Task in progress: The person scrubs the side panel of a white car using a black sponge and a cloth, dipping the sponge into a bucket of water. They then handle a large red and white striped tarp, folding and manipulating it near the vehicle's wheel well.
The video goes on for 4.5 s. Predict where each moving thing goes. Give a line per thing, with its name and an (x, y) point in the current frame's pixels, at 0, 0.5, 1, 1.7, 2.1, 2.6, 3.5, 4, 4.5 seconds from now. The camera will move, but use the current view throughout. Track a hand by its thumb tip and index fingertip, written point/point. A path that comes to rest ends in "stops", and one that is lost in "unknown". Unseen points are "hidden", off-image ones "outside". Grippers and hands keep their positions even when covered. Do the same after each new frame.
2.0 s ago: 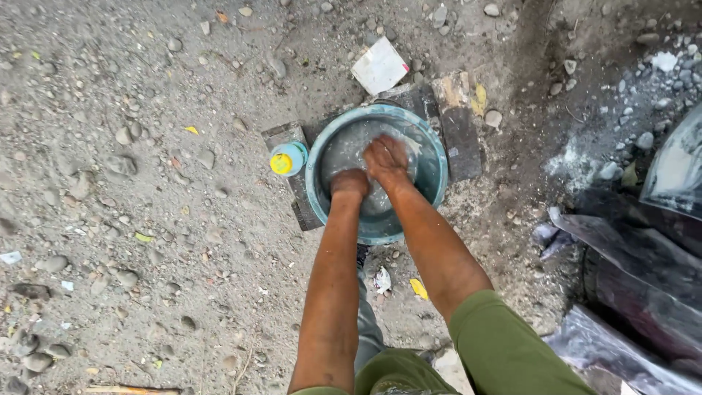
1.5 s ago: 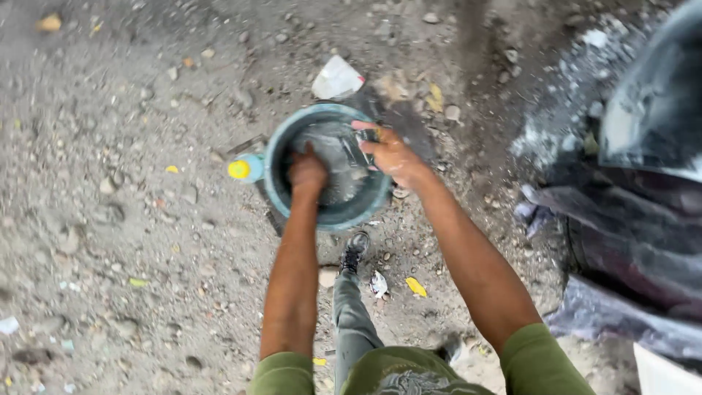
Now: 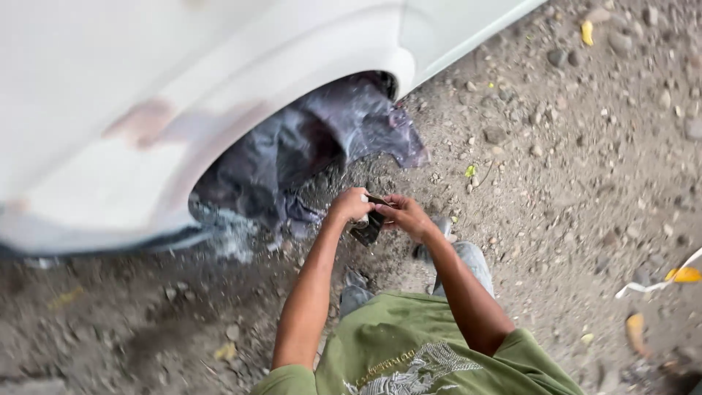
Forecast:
black sanding sponge: (370, 224) (406, 172) (436, 138) hidden hidden hidden hidden hidden hidden
small grey-white cloth: (363, 201) (394, 172) (416, 141) (413, 143) (422, 144) (438, 146) (462, 155) (426, 137) (404, 153)
left hand: (373, 204)/(367, 198) (392, 181)/(393, 169) (415, 126)/(417, 127) (427, 137)/(413, 133) (435, 140)/(416, 135) (457, 145)/(429, 132) (471, 146)/(458, 142) (442, 139)/(424, 123) (422, 150)/(400, 138)
right hand: (379, 206)/(377, 204) (384, 194)/(385, 186) (423, 150)/(418, 146) (424, 143)/(409, 143) (436, 142)/(414, 140) (459, 142)/(426, 140) (479, 142)/(458, 138) (452, 124)/(429, 125) (416, 136)/(399, 145)

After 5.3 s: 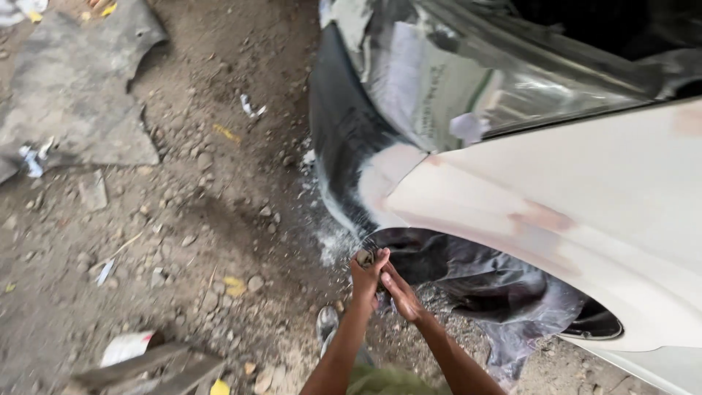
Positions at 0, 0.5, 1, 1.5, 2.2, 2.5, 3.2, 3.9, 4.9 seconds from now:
black sanding sponge: (373, 252) (269, 304) outside outside outside stops
small grey-white cloth: (365, 259) (250, 296) outside outside hidden hidden hidden hidden hidden
red and white striped tarp: hidden hidden (218, 19) (218, 19) (218, 19) (194, 52) (183, 75) (192, 136) (176, 170)
left hand: (385, 252)/(371, 256) (258, 291)/(247, 288) outside outside outside outside (115, 206)/(135, 214) (114, 205)/(122, 203) (166, 225)/(191, 243)
right hand: (389, 270)/(386, 252) (273, 295)/(255, 282) (227, 324)/(221, 317) (223, 301)/(223, 292) (152, 92)/(157, 86) (208, 8)/(200, 12) (175, 84)/(161, 82) (161, 103)/(164, 105) (190, 196)/(199, 203)

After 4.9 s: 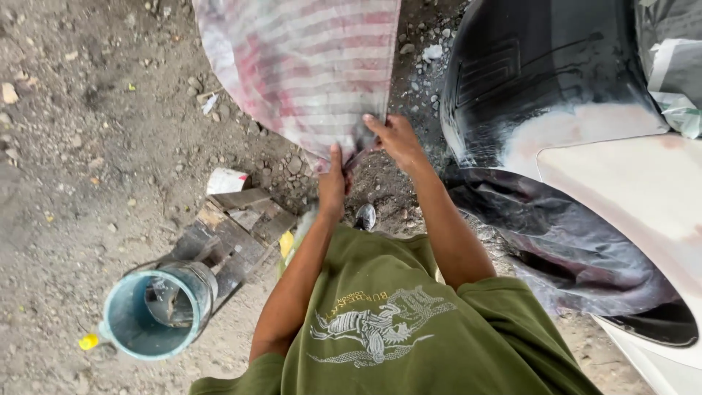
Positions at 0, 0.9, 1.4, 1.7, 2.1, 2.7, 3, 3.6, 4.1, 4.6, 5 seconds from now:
red and white striped tarp: (307, 66) (287, 51) (284, 42) (274, 42) (272, 39) (276, 26) (271, 23) (275, 32) (256, 22) (263, 6) outside
left hand: (333, 147)/(349, 173) (370, 151)/(370, 183) (353, 140)/(357, 173) (346, 152)/(355, 173) (347, 150)/(354, 169) (354, 151)/(359, 172) (359, 153)/(363, 175) (361, 157)/(364, 180) (353, 159)/(357, 179) (361, 138)/(366, 159) (379, 121)/(381, 144)
right hand: (366, 120)/(366, 128) (372, 118)/(390, 147) (369, 110)/(381, 139) (365, 124)/(374, 150) (365, 122)/(377, 146) (374, 123)/(380, 147) (379, 126)/(382, 150) (380, 129)/(384, 151) (371, 133)/(377, 156) (381, 108)/(384, 133) (400, 88)/(394, 112)

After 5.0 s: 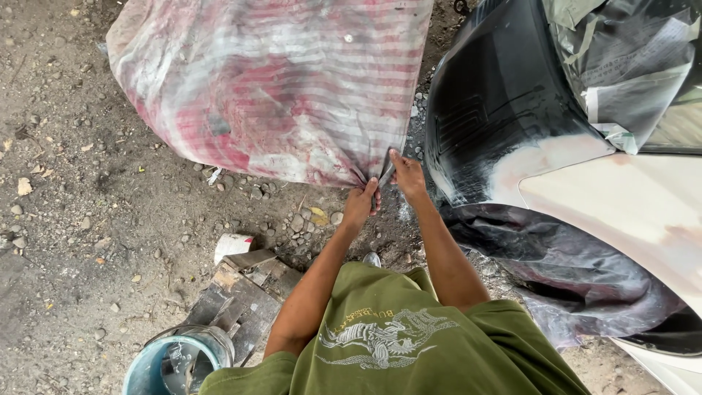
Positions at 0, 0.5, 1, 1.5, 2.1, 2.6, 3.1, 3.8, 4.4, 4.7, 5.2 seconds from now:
red and white striped tarp: (274, 86) (276, 76) (288, 98) (304, 86) (304, 93) (289, 98) (275, 95) (271, 90) (271, 92) (284, 99) (281, 103)
left hand: (375, 179)/(378, 199) (387, 136)/(391, 156) (391, 128)/(399, 147) (409, 128)/(410, 145) (400, 132)/(407, 146) (388, 152)/(396, 167) (372, 182)/(380, 198) (371, 186)/(377, 199) (369, 191)/(373, 207) (368, 199)/(371, 213) (370, 200)/(372, 216)
right hand: (391, 152)/(388, 171) (398, 113)/(394, 131) (390, 117)/(391, 135) (413, 115)/(412, 131) (404, 122)/(403, 136) (390, 141)/(389, 152) (374, 175)/(374, 186) (371, 178)/(372, 188) (369, 185)/(371, 195) (369, 193)/(371, 204) (370, 193)/(373, 204)

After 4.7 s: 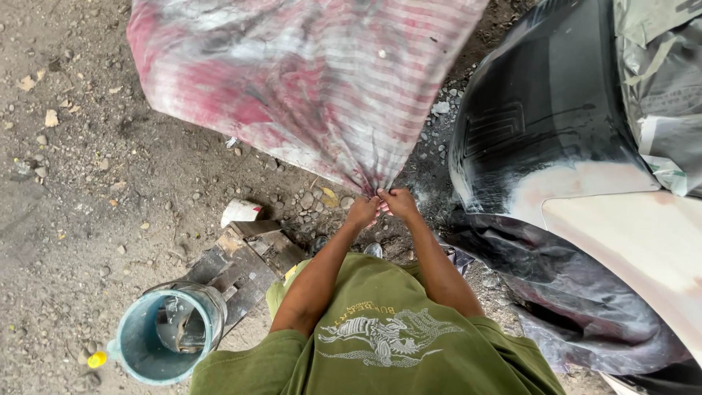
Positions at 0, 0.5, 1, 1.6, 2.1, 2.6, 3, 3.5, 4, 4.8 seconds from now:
red and white striped tarp: (307, 79) (303, 83) (306, 84) (292, 82) (288, 78) (280, 74) (277, 77) (272, 81) (269, 80) (241, 62)
left hand: (377, 195)/(378, 210) (379, 196)/(378, 213) (378, 202)/(377, 217) (329, 214)/(324, 223) (335, 210)/(328, 220) (337, 204)/(334, 217) (355, 207)/(354, 222) (366, 204)/(363, 216) (360, 195)/(361, 206) (349, 145)/(354, 158)
right hand: (379, 190)/(379, 200) (380, 190)/(381, 201) (380, 194)/(381, 204) (440, 38)/(434, 38) unknown

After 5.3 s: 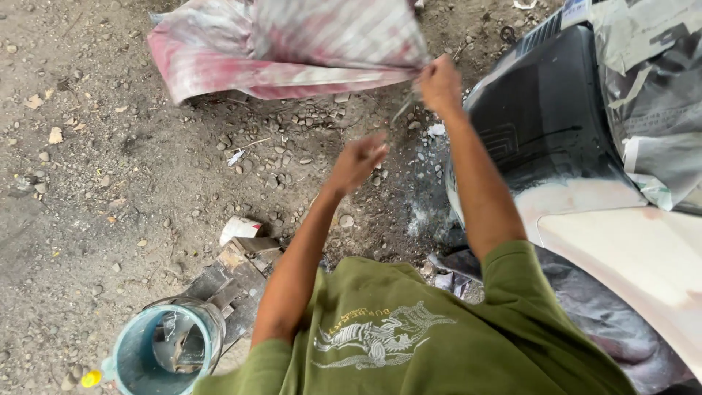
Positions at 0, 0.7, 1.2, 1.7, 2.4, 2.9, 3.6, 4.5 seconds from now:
red and white striped tarp: (291, 46) (336, 18) (363, 16) (368, 27) (330, 34) (329, 31) (313, 55) (351, 56)
left hand: (384, 149)/(381, 136) (296, 237)/(298, 240) (300, 242)/(301, 244) (296, 240)/(298, 241) (317, 202)/(319, 205) (319, 208)/(320, 210) (343, 168)/(350, 181) (390, 128)/(395, 138)
right hand: (428, 66)/(431, 69) (492, 14)/(509, 11) (464, 26)/(473, 33) (466, 34)/(473, 39) (440, 47)/(446, 50) (438, 55)/(447, 58) (383, 134)/(381, 140) (396, 143)/(391, 139)

